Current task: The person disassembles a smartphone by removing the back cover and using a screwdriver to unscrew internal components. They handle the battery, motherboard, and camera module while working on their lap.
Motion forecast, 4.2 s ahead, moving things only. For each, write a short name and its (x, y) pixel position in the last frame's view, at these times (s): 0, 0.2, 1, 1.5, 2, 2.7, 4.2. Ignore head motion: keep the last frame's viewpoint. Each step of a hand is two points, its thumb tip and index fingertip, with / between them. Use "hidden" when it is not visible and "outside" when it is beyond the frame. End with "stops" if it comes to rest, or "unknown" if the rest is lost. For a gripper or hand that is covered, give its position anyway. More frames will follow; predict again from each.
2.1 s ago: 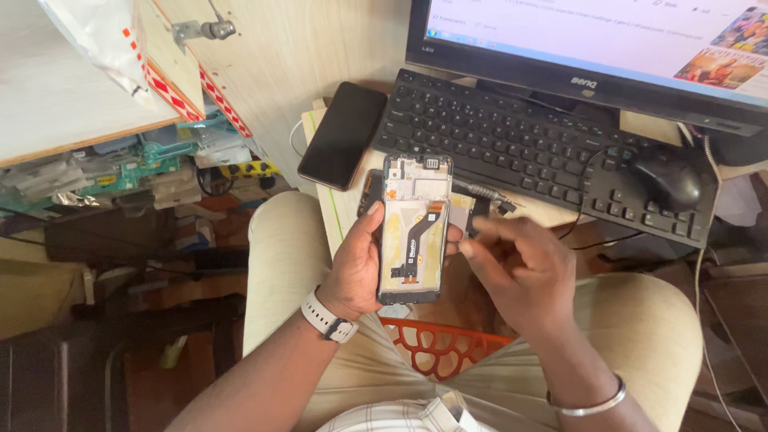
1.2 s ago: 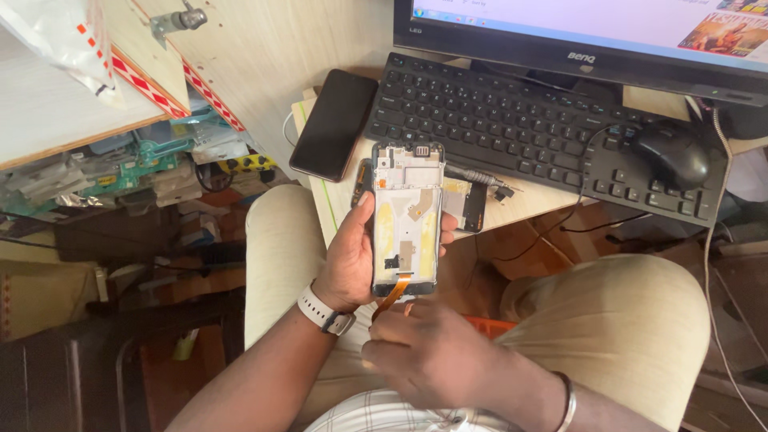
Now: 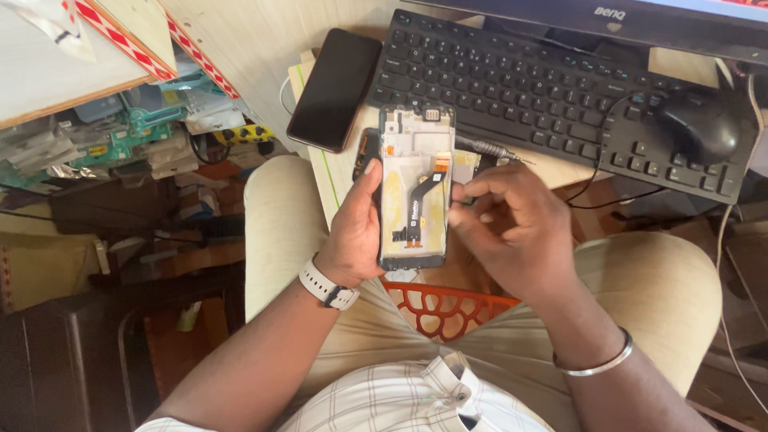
opened smartphone chassis: (415, 187) (412, 186) (401, 177) (401, 176) (400, 175) (400, 179) (423, 197)
left hand: (373, 159)/(442, 163) (368, 159)/(436, 158) (351, 155)/(426, 144) (351, 154)/(425, 143) (351, 154)/(426, 143) (352, 157)/(423, 147) (381, 173)/(439, 174)
right hand: (453, 215)/(471, 193) (440, 232)/(467, 200) (452, 229)/(448, 224) (448, 225)/(443, 226) (444, 232)/(439, 227) (448, 231)/(437, 228) (451, 208)/(466, 181)

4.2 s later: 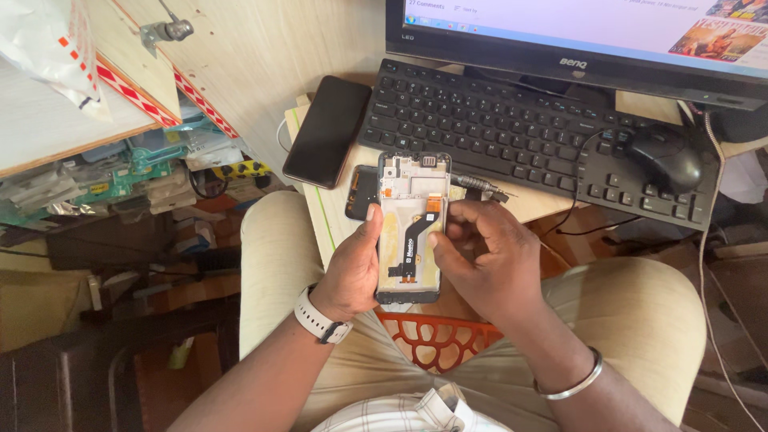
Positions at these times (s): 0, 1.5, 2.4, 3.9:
opened smartphone chassis: (412, 227) (332, 204) (352, 207) (390, 211)
white-labelled phone battery: hidden (415, 204) (478, 153) (393, 233)
left hand: (371, 205)/(426, 205) (281, 190)/(345, 167) (303, 188)/(371, 168) (397, 226)/(410, 198)
right hand: (437, 236)/(451, 211) (428, 243)/(437, 207) (511, 183)/(506, 168) (412, 271)/(424, 256)

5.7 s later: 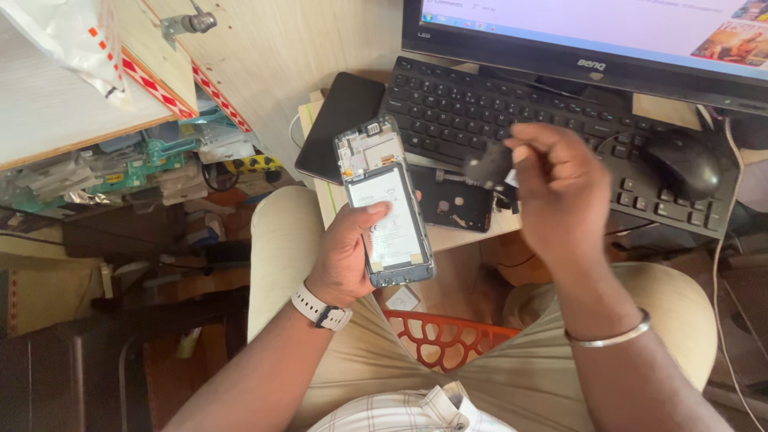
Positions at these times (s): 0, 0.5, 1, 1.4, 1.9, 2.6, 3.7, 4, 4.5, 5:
opened smartphone chassis: (384, 202) (431, 233) (444, 243) (445, 243) (445, 244) (443, 242) (447, 241) (443, 240) (440, 262) (439, 259)
white-labelled phone battery: (388, 220) (431, 249) (440, 258) (442, 259) (442, 262) (440, 259) (444, 259) (440, 259) (438, 282) (437, 281)
black plastic motherboard cover: (491, 167) (514, 165) (463, 189) (463, 192) (459, 195) (456, 191) (459, 193) (457, 192) (448, 212) (447, 210)
left hand: (378, 211)/(402, 186) (432, 246)/(434, 189) (442, 260)/(442, 190) (443, 261)/(448, 193) (440, 261)/(445, 192) (441, 257)/(444, 191) (444, 259)/(448, 189) (442, 260)/(444, 188) (431, 232)/(444, 230) (433, 230)/(446, 220)
right hand: (518, 154)/(514, 133) (539, 176)/(537, 161) (489, 190)/(492, 177) (489, 190)/(491, 178) (478, 192)/(483, 177) (473, 203)/(483, 176) (488, 191)/(487, 179) (475, 199)/(488, 170) (465, 217)/(464, 193) (453, 223)/(454, 194)

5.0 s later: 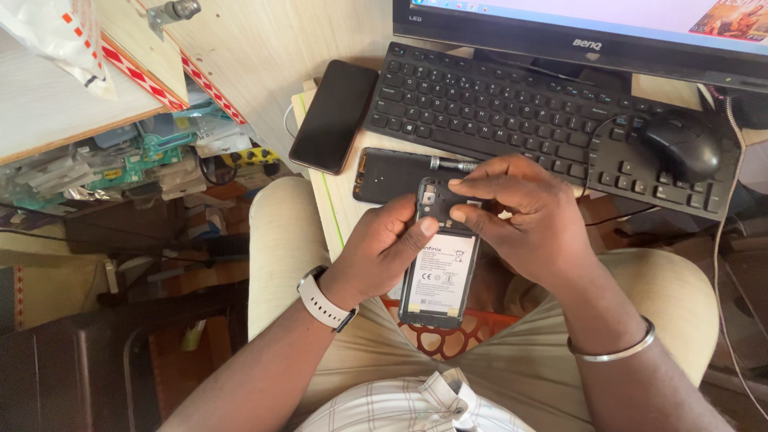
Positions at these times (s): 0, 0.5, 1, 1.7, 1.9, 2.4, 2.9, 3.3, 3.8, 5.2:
opened smartphone chassis: (442, 252) (439, 254) (384, 232) (398, 231) (400, 231) (374, 219) (387, 226) (399, 233) stops
white-labelled phone battery: (439, 274) (436, 274) (386, 250) (399, 249) (400, 249) (371, 233) (386, 239) (400, 248) stops
black plastic motherboard cover: (449, 202) (447, 207) (375, 176) (393, 175) (394, 176) (374, 160) (383, 169) (398, 177) (406, 181) (406, 182)
silver precision screwdriver: (455, 164) (455, 164) (455, 164) (447, 166) (451, 164) (531, 163) (495, 185) (497, 182) (477, 188) (485, 197)
left hand: (434, 222)/(448, 211) (421, 215)/(425, 234) (353, 195)/(348, 139) (368, 196)/(369, 146) (366, 194)/(371, 146) (349, 179)/(352, 135) (363, 189)/(376, 178) (396, 207)/(409, 204) (415, 219)/(414, 209) (409, 214)/(416, 207)
right hand: (455, 214)/(455, 185) (475, 204)/(469, 217) (522, 169)/(524, 149) (474, 178)/(463, 165) (472, 178)/(467, 166) (535, 160)/(542, 146) (496, 187)/(506, 167) (516, 177)/(521, 154) (489, 185)/(495, 166) (487, 195)/(509, 176)

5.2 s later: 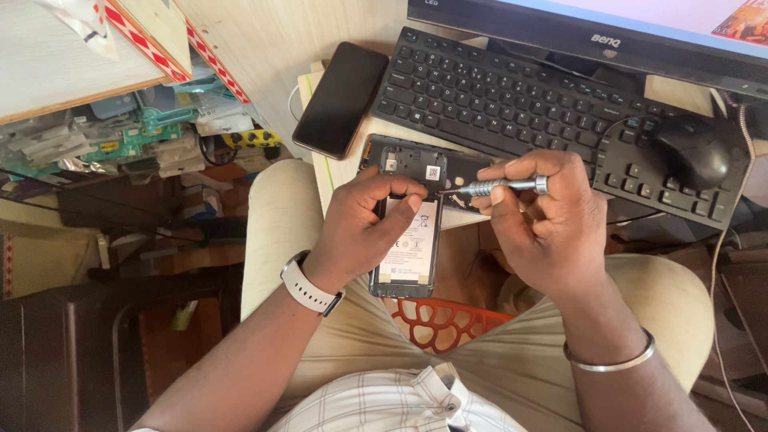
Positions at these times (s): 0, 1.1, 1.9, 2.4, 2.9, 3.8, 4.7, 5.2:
silver precision screwdriver: (496, 187) (472, 196) (490, 190) (485, 186) (487, 189) (463, 196) (462, 190) (448, 171)
left hand: (416, 202)/(423, 196) (419, 199)/(420, 192) (414, 194)/(419, 191) (416, 203)/(420, 193) (420, 205)/(425, 181) (413, 212)/(421, 166) (413, 208)/(421, 163) (407, 202)/(408, 158)
right hand: (496, 186)/(520, 167) (460, 206)/(473, 165) (476, 191)/(506, 165) (474, 201)/(499, 165) (476, 202)/(501, 166) (451, 208)/(468, 171) (437, 203)/(470, 160) (428, 181)/(452, 141)

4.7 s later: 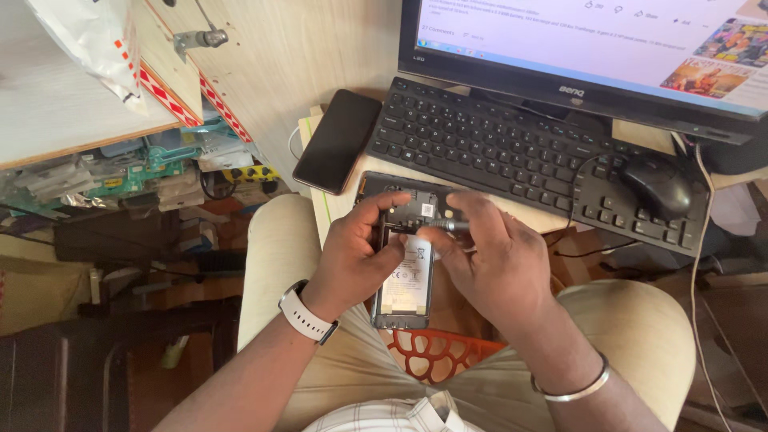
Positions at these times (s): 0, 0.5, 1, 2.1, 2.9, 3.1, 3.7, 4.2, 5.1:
opened smartphone chassis: (406, 257) (401, 255) (400, 254) (386, 241) (390, 246) (391, 245) (400, 265) (401, 269) (402, 274)
white-labelled phone battery: (404, 272) (401, 268) (400, 269) (388, 255) (388, 261) (389, 261) (395, 281) (396, 285) (397, 290)
black plastic motherboard cover: (412, 208) (402, 205) (402, 208) (386, 191) (394, 196) (394, 196) (415, 221) (415, 226) (417, 230)
silver precision screwdriver: (446, 224) (434, 207) (436, 219) (486, 202) (460, 219) (458, 221) (473, 211) (460, 214) (468, 217)
left hand: (403, 240)/(409, 199) (397, 234)/(398, 194) (396, 235)/(399, 195) (386, 228)/(397, 224) (406, 241)/(405, 234) (405, 239)/(405, 233) (407, 247)/(412, 191) (410, 250)/(415, 195) (411, 253)/(420, 198)
right hand: (425, 236)/(452, 197) (416, 216)/(436, 181) (426, 226)/(440, 181) (480, 206)/(494, 173) (451, 232)/(468, 193) (448, 236)/(465, 198) (459, 218)/(481, 188) (444, 218)/(467, 191) (441, 218)/(464, 192)

